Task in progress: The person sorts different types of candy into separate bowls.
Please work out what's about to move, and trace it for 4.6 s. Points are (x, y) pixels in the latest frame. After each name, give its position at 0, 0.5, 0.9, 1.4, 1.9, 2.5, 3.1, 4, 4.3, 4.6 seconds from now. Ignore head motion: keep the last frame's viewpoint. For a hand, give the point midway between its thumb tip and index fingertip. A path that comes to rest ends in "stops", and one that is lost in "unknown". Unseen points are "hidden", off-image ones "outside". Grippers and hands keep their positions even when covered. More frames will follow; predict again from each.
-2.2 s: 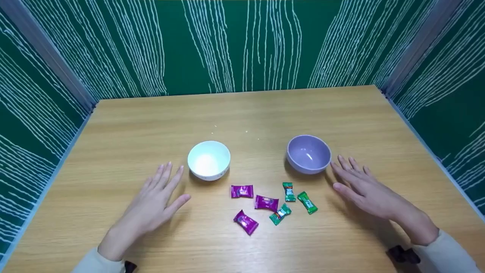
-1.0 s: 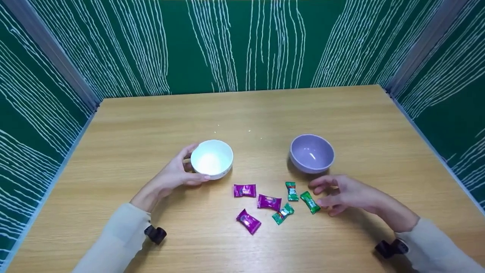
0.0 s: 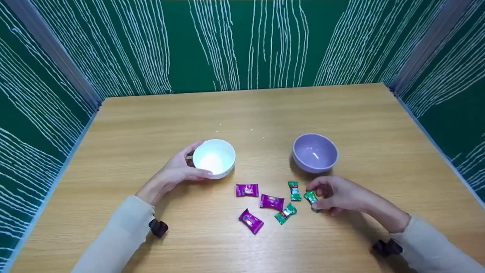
green wrapped candy: (312, 200) (314, 201) (315, 201) (314, 197) (306, 200) (282, 173) (251, 159) (213, 154) (213, 159) (211, 161)
right hand: (318, 197) (322, 200) (321, 200) (319, 195) (309, 193) (287, 168) (257, 154) (218, 149) (218, 154) (216, 156)

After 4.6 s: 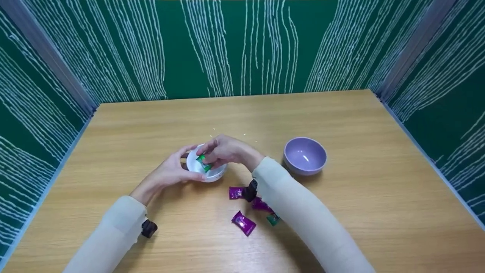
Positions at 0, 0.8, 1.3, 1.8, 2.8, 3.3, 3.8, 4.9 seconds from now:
green wrapped candy: (286, 191) (286, 191) (286, 191) (286, 191) (286, 191) (281, 192) (280, 194) (272, 196)
right hand: (209, 158) (211, 156) (233, 163) (284, 187) (294, 190) (292, 194) (292, 197) (284, 195)

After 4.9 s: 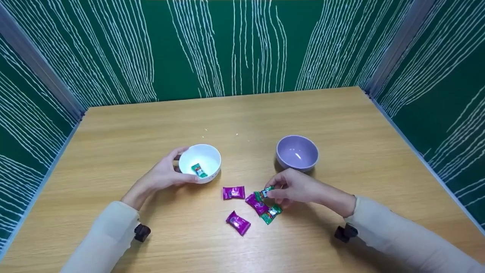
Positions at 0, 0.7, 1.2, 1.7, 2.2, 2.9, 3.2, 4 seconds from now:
green wrapped candy: (264, 194) (250, 188) (240, 186) (229, 172) (215, 158) (201, 157) (202, 157) (205, 163)
right hand: (277, 193) (262, 188) (251, 183) (243, 169) (227, 152) (210, 149) (211, 148) (217, 147)

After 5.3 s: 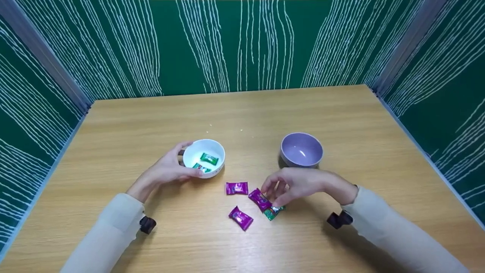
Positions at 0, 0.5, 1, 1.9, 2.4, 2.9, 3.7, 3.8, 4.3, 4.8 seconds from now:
green wrapped candy: (274, 212) (272, 213) (270, 215) (270, 212) (265, 209) (265, 205) (258, 192) (256, 189) (250, 181) (233, 169)
right hand: (278, 198) (279, 210) (278, 213) (278, 213) (279, 210) (278, 205) (269, 192) (267, 190) (256, 181) (238, 168)

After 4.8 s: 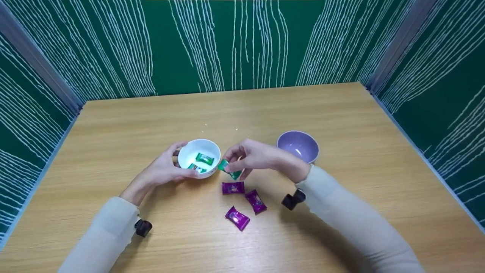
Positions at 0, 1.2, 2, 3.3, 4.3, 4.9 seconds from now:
green wrapped candy: (229, 169) (198, 155) (198, 152) (204, 164) stops
left hand: (203, 155) (203, 155) (203, 155) (201, 152) (241, 170) (249, 184)
right hand: (234, 168) (204, 148) (205, 144) (218, 144) (291, 133) (318, 141)

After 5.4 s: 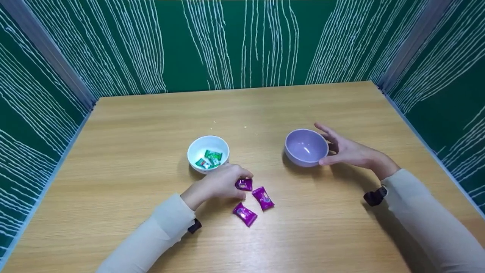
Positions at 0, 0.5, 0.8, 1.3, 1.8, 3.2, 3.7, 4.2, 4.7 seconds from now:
purple wrapped candy: (243, 184) (244, 194) (243, 194) (243, 192) (255, 186) (293, 156) (305, 143) (305, 141) (300, 152)
left hand: (259, 185) (258, 196) (257, 196) (257, 193) (270, 187) (309, 151) (322, 135) (323, 132) (315, 135)

